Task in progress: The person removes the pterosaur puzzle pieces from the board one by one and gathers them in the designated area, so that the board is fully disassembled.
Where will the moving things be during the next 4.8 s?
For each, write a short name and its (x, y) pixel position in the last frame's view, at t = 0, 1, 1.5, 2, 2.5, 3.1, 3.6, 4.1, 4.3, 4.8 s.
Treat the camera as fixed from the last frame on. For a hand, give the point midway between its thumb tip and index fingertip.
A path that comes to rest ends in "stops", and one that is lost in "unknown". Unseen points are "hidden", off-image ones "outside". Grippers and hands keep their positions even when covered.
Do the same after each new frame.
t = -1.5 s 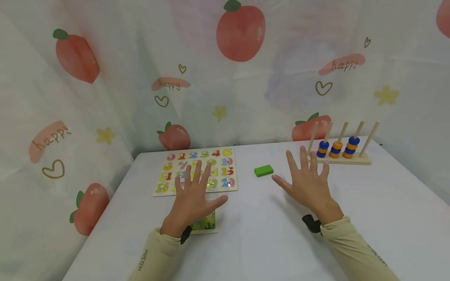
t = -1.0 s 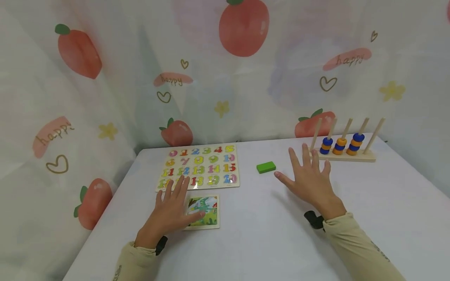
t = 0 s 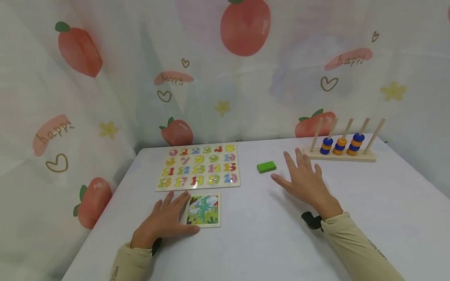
right hand: (286, 165) (231, 176) (209, 191) (201, 204) (200, 204) (200, 204) (200, 204) (199, 203) (199, 202) (199, 195)

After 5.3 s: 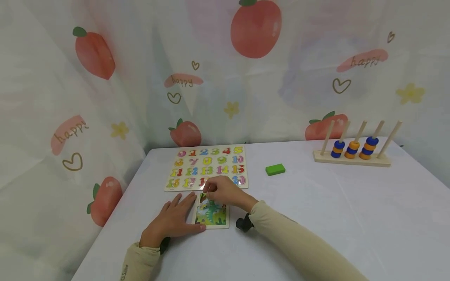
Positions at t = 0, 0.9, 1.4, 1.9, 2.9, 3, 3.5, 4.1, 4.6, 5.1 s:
brown and green corner puzzle piece: (205, 197) (240, 185) (264, 179) (286, 172) (328, 169) (331, 169) (339, 173) stops
right hand: (213, 193) (249, 181) (273, 173) (294, 167) (338, 164) (341, 164) (350, 168) (348, 171) (349, 167) (332, 163)

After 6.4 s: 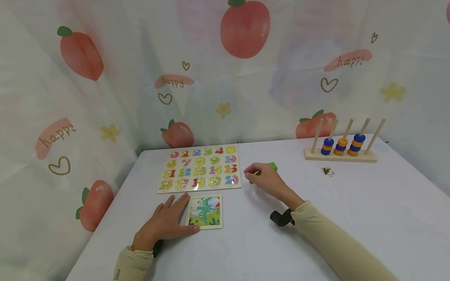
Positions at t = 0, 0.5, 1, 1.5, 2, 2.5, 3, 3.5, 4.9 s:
right hand: (253, 173) (234, 183) (224, 191) (211, 201) (207, 206) (208, 206) (213, 200) (212, 198) (214, 195)

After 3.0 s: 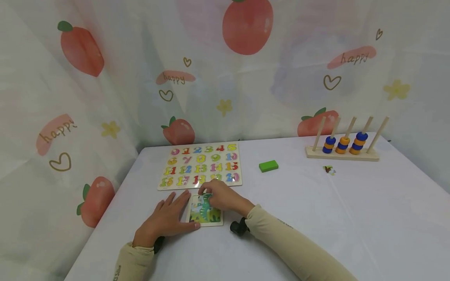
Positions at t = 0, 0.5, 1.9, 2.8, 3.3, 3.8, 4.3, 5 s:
teal and white edge puzzle piece: (206, 198) (205, 198) (205, 197) (213, 194) (237, 185) (259, 179) (282, 172) (309, 164)
right hand: (214, 198) (213, 196) (214, 193) (224, 189) (246, 181) (268, 174) (289, 168) (319, 159)

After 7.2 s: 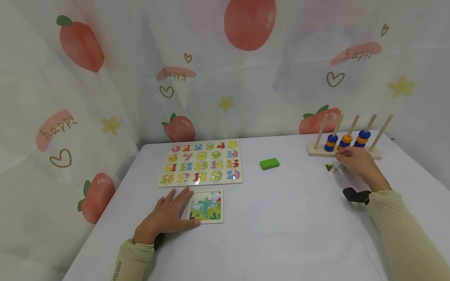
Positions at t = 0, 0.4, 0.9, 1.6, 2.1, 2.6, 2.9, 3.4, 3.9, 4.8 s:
pale blue and red corner puzzle piece: (217, 196) (217, 196) (217, 196) (217, 196) (217, 196) (217, 196) (216, 196) (216, 195) (215, 195) (225, 190)
right hand: (345, 155) (326, 154) (289, 157) (240, 178) (224, 199) (223, 201) (222, 201) (222, 201) (223, 191) (235, 185)

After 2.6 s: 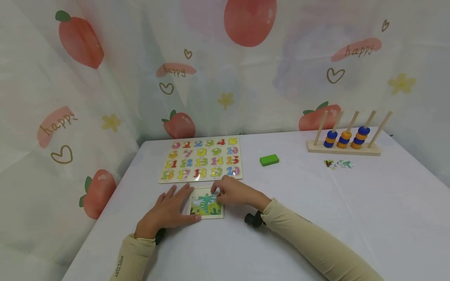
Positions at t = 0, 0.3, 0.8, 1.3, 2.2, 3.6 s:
pale blue and red corner puzzle piece: (217, 193) (216, 192) (216, 191) (215, 191) (225, 186) (286, 155)
right hand: (223, 197) (222, 198) (222, 198) (223, 188) (235, 182) (296, 150)

